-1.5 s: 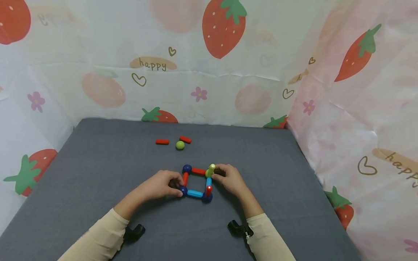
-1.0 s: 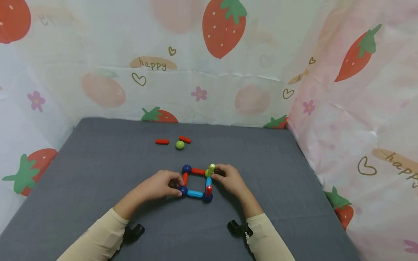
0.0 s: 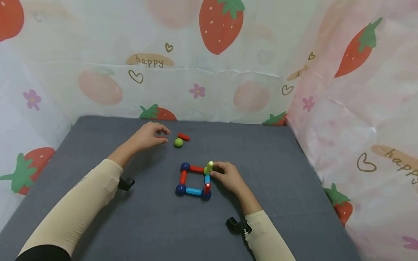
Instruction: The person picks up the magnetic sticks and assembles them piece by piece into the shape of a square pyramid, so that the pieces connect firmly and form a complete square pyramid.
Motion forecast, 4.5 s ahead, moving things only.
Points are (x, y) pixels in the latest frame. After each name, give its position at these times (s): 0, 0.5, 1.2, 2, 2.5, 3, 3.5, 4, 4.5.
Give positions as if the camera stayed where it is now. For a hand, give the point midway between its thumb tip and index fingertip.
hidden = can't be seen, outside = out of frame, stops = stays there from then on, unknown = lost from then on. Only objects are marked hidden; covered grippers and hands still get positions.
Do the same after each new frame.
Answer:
red magnetic stick: (161, 140) (161, 140) (161, 140) (159, 137) (162, 141) (166, 148) (174, 163) (179, 174) (181, 182)
left hand: (169, 138) (165, 136) (165, 139) (163, 137) (166, 141) (169, 149) (175, 162) (180, 171) (181, 179)

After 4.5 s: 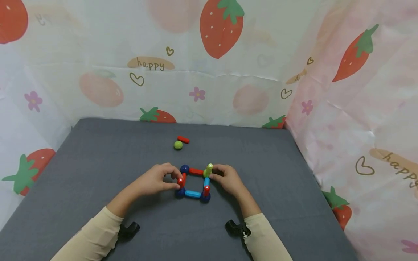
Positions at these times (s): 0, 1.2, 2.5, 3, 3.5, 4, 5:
magnetic stick-and-ball square frame: (195, 183) (195, 183) (192, 181) (191, 180) (192, 178) (194, 178) (203, 176)
red magnetic stick: (180, 184) (180, 186) (180, 186) (180, 186) (186, 186) (193, 186) (215, 181)
left hand: (181, 181) (180, 183) (180, 167) (179, 168) (177, 169) (179, 172) (187, 181)
right hand: (206, 169) (206, 169) (201, 165) (201, 163) (209, 170) (208, 174) (212, 162)

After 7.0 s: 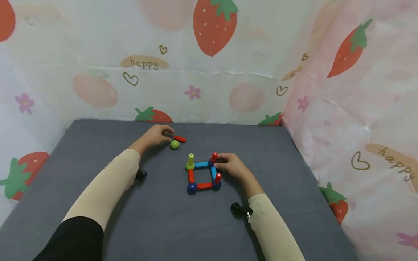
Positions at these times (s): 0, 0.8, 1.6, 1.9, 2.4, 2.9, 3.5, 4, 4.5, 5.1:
magnetic stick-and-ball square frame: (203, 175) (203, 175) (203, 175) (203, 175) (203, 175) (203, 175) (203, 175) (200, 177) (193, 177) (193, 178)
red magnetic stick: (218, 178) (218, 178) (218, 178) (218, 178) (218, 178) (218, 178) (218, 178) (215, 179) (208, 180) (208, 179)
red magnetic stick: (180, 139) (180, 139) (171, 133) (167, 140) (172, 156) (182, 171) (191, 179) (189, 181) (180, 181) (182, 181)
left hand: (174, 136) (177, 138) (168, 135) (166, 139) (172, 154) (183, 167) (192, 175) (190, 178) (181, 177) (184, 179)
right hand: (210, 159) (210, 159) (210, 159) (210, 159) (210, 159) (210, 159) (210, 159) (206, 160) (202, 160) (206, 176)

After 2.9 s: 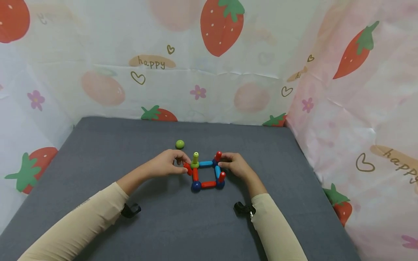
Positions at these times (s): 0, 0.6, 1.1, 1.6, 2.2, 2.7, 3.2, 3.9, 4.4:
magnetic stick-and-ball square frame: (207, 174) (207, 174) (204, 176) (197, 176) stops
red magnetic stick: (222, 177) (222, 177) (219, 178) (212, 178) (213, 178) (209, 176) (207, 174) stops
red magnetic stick: (187, 169) (196, 178) (194, 179) (185, 179) (187, 179) (193, 178) stops
left hand: (189, 165) (197, 174) (194, 176) (186, 175) (188, 177) (194, 175) stops
right hand: (214, 158) (214, 158) (211, 159) (206, 159) (211, 174) (205, 173) (202, 171) stops

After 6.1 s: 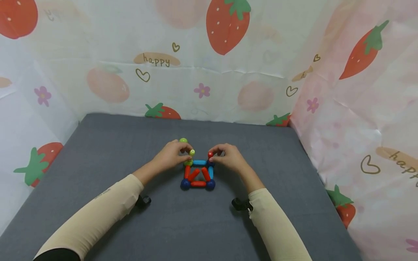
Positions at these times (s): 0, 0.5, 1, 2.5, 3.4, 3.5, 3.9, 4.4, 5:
left hand: (192, 154) (194, 160) (194, 164) (191, 162) (187, 156) (185, 152) (181, 140) stops
right hand: (207, 155) (204, 159) (202, 163) (209, 171) (206, 178) stops

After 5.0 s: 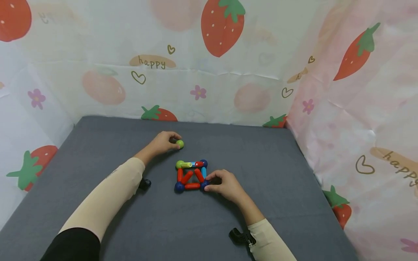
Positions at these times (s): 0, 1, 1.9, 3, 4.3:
green magnetic ball: (180, 144) (180, 143) (191, 162) (192, 166) (193, 166)
left hand: (181, 142) (181, 143) (191, 161) stops
right hand: (203, 181) (203, 181) (203, 181) (203, 180) (196, 162)

